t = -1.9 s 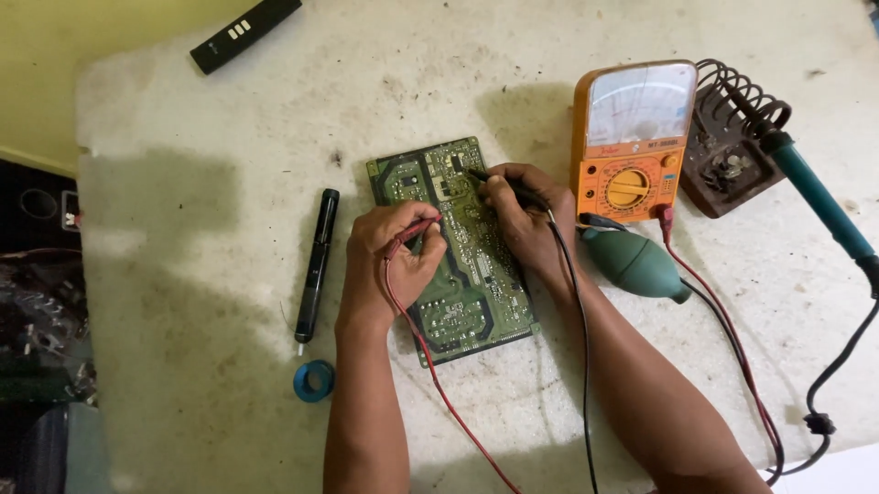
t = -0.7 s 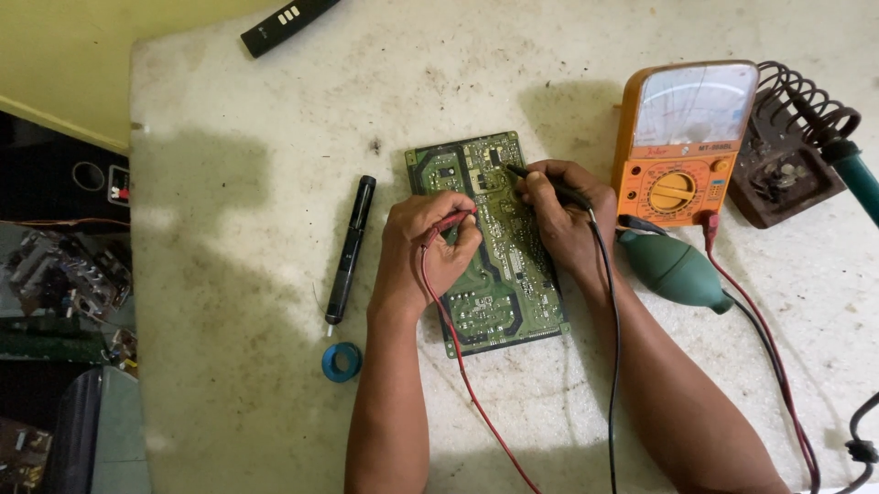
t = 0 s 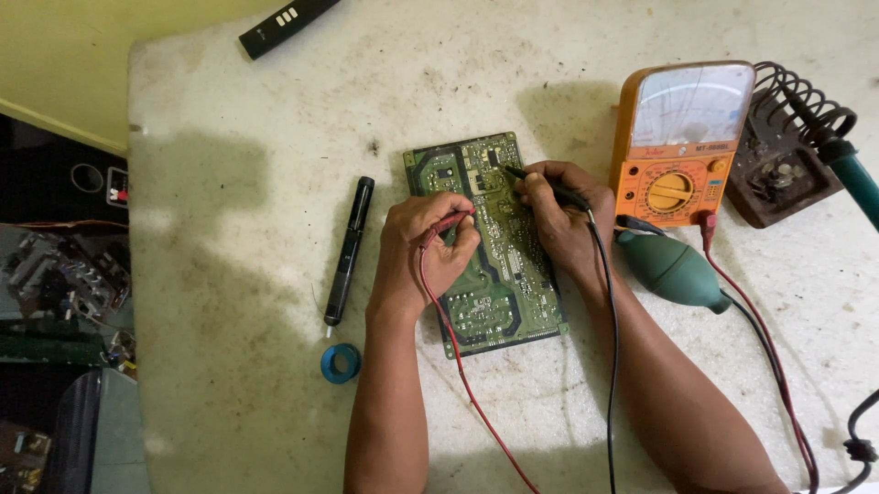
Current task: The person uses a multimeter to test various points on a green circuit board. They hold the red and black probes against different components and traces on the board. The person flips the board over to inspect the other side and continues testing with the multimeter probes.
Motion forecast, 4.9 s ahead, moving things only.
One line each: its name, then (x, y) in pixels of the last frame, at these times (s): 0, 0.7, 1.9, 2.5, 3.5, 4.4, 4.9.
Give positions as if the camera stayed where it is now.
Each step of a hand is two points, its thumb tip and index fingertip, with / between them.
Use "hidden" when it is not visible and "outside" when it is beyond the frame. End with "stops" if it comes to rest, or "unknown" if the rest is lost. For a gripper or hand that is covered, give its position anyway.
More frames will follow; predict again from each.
red multimeter probe: (445, 224) (445, 223) (453, 246) (581, 173) (525, 205) (538, 190) (538, 190)
black multimeter probe: (552, 187) (552, 188) (484, 227) (427, 209) (431, 222) (439, 228) (439, 228)
left hand: (468, 222)/(471, 215) (469, 222)/(472, 214) (480, 228)/(485, 196) (458, 202)/(463, 190) (465, 210)/(461, 207) (474, 220)/(466, 216) (472, 218)/(466, 215)
right hand: (533, 174)/(526, 171) (532, 173)/(524, 172) (485, 242)/(474, 214) (552, 170)/(540, 169) (507, 204)/(512, 190) (515, 182)/(517, 176) (516, 182)/(519, 177)

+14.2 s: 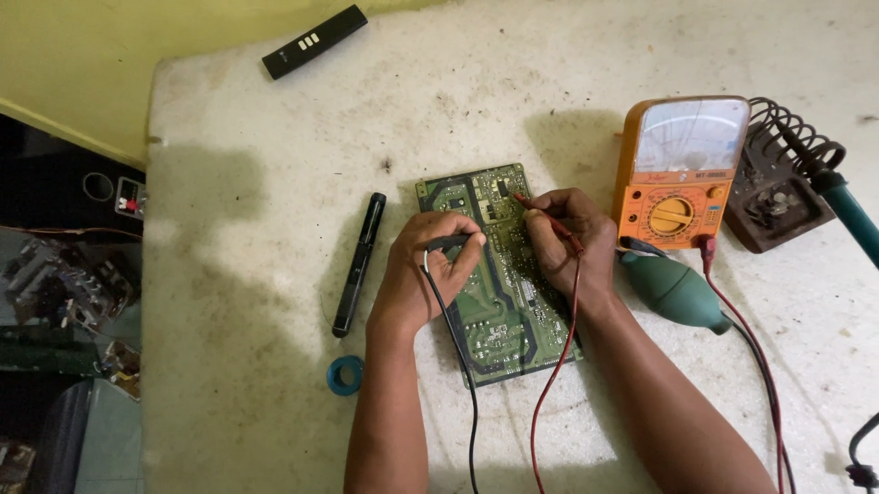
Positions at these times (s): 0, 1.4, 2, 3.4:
left hand: (480, 232)/(476, 230) (481, 232)/(476, 229) (483, 233)/(476, 228) (485, 231)/(481, 204)

